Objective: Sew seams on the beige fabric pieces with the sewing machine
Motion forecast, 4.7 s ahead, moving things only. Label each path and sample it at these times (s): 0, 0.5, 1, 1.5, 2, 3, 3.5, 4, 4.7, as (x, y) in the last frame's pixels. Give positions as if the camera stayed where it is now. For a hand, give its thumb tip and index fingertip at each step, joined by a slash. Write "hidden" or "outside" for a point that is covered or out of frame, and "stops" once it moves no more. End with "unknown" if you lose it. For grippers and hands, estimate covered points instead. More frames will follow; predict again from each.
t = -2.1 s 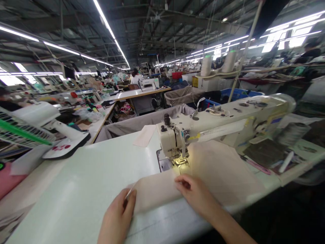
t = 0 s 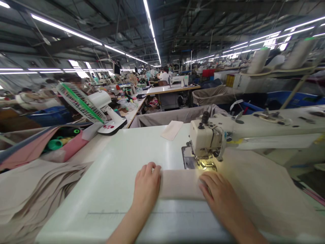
beige fabric piece: (182, 184) (188, 170) (188, 163) (189, 162) (189, 156) (186, 151) (175, 177) (173, 167) (172, 157)
left hand: (156, 175)/(159, 173) (189, 159)/(187, 151) (192, 155)/(193, 148) (192, 155)/(194, 149) (192, 159)/(192, 161) (193, 168)/(198, 163) (199, 191)/(204, 191) (196, 179)/(197, 180) (192, 166)/(198, 164)
right hand: (202, 183)/(198, 182) (200, 187)/(198, 181) (200, 183)/(198, 177) (200, 183)/(198, 178) (198, 181)/(197, 175) (200, 181)/(197, 173) (206, 187)/(200, 185) (201, 177)/(198, 177) (203, 181)/(197, 175)

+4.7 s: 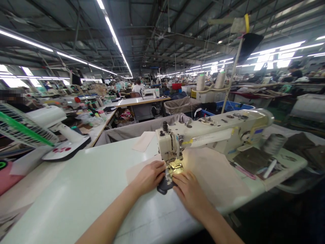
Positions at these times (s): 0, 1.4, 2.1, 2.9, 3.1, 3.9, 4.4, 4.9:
beige fabric piece: (145, 169) (148, 191) (147, 182) (148, 181) (148, 174) (146, 166) (144, 168) (173, 205)
left hand: (164, 173)/(170, 171) (171, 188)/(175, 180) (169, 179)/(171, 177) (172, 194)/(176, 193) (170, 186)/(173, 188) (167, 174)/(172, 171) (165, 175)/(170, 170) (169, 191)/(173, 188)
right hand: (175, 185)/(170, 181) (184, 194)/(175, 198) (180, 185)/(171, 187) (180, 190)/(171, 190) (178, 184)/(170, 185) (181, 182)/(170, 181) (180, 183)/(171, 181) (177, 190)/(171, 191)

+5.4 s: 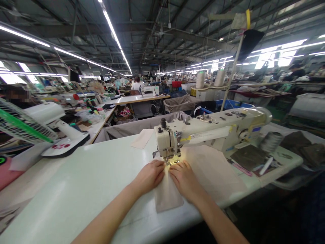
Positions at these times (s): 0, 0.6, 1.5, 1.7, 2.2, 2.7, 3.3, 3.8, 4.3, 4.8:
beige fabric piece: (168, 184) (163, 176) (145, 153) stops
beige fabric piece: (211, 173) (211, 173) (200, 174) (176, 190) (160, 195) (160, 205) (155, 186) (154, 185) (152, 189) (151, 189)
left hand: (164, 173)/(168, 172) (167, 202)/(172, 188) (179, 200)/(184, 176) (159, 213)/(171, 212) (136, 220)/(149, 210) (131, 232)/(153, 219) (137, 185)/(140, 191) (136, 186)/(137, 195) (133, 191)/(134, 196) (132, 192)/(131, 196)
right hand: (171, 174)/(167, 176) (192, 175)/(186, 174) (191, 195)/(183, 191) (175, 216)/(169, 214) (183, 233)/(177, 186) (189, 223)/(176, 215) (175, 178)/(179, 167) (174, 184)/(180, 179) (170, 187)/(166, 187) (170, 184)/(166, 185)

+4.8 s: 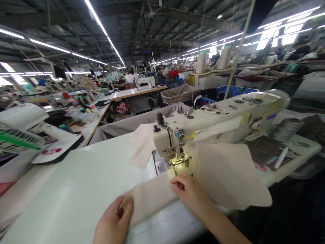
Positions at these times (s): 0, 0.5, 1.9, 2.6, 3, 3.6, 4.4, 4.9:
beige fabric piece: (151, 197) (152, 196) (154, 200) (165, 169) (162, 167) (161, 166) (156, 157) (154, 155)
left hand: (131, 199)/(132, 202) (131, 198)/(132, 202) (126, 202)/(129, 200) (163, 162)/(162, 152) (164, 160)/(165, 150) (163, 158)/(164, 149) (168, 173)/(172, 173) (166, 173)/(169, 168)
right hand: (174, 186)/(169, 186) (173, 184)/(169, 186) (175, 186)/(171, 185) (175, 186)/(172, 181) (173, 186)/(172, 178) (172, 184)/(171, 178) (171, 179)/(168, 172) (176, 183)/(172, 175)

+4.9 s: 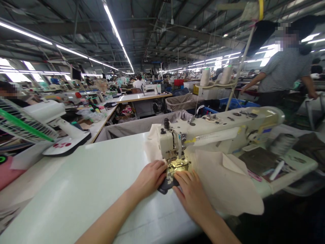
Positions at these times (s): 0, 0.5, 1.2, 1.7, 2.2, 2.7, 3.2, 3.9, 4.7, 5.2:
beige fabric piece: (156, 157) (148, 189) (147, 171) (145, 168) (146, 173) (160, 189) (148, 190) (148, 182) (148, 181) (148, 170)
left hand: (166, 175)/(169, 170) (171, 197)/(177, 191) (168, 175)/(171, 174) (166, 173)/(170, 168) (164, 175)/(168, 172) (145, 178)/(144, 179) (164, 186)/(169, 179) (169, 181)/(173, 176) (171, 191)/(176, 187) (169, 179)/(171, 181)
right hand: (175, 185)/(172, 177) (179, 191)/(173, 190) (172, 176)/(170, 173) (175, 185)/(172, 178) (180, 185)/(176, 180) (184, 187)/(178, 181) (186, 197)/(175, 199) (181, 187)/(173, 190) (182, 191)/(172, 190) (176, 177)/(169, 176)

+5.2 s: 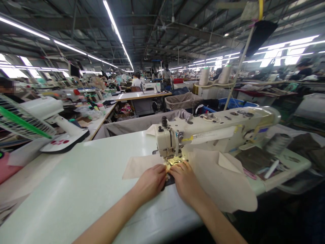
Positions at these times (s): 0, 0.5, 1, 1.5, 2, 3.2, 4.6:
beige fabric piece: (145, 167) (143, 163) (169, 202) (167, 188) (166, 182) (148, 149) (147, 150)
beige fabric piece: (220, 179) (220, 179) (220, 179) (220, 179) (220, 179) (216, 176) (184, 201)
left hand: (166, 176)/(168, 178) (163, 170)/(168, 166) (168, 187)/(170, 188) (165, 175)/(167, 176) (164, 172)/(168, 169) (144, 161)/(146, 160) (149, 214)/(161, 209)
right hand: (174, 175)/(166, 173) (176, 179)/(167, 177) (175, 185)/(171, 187) (171, 174)/(168, 173) (175, 178)/(169, 177) (202, 182)/(201, 191) (172, 219)/(171, 215)

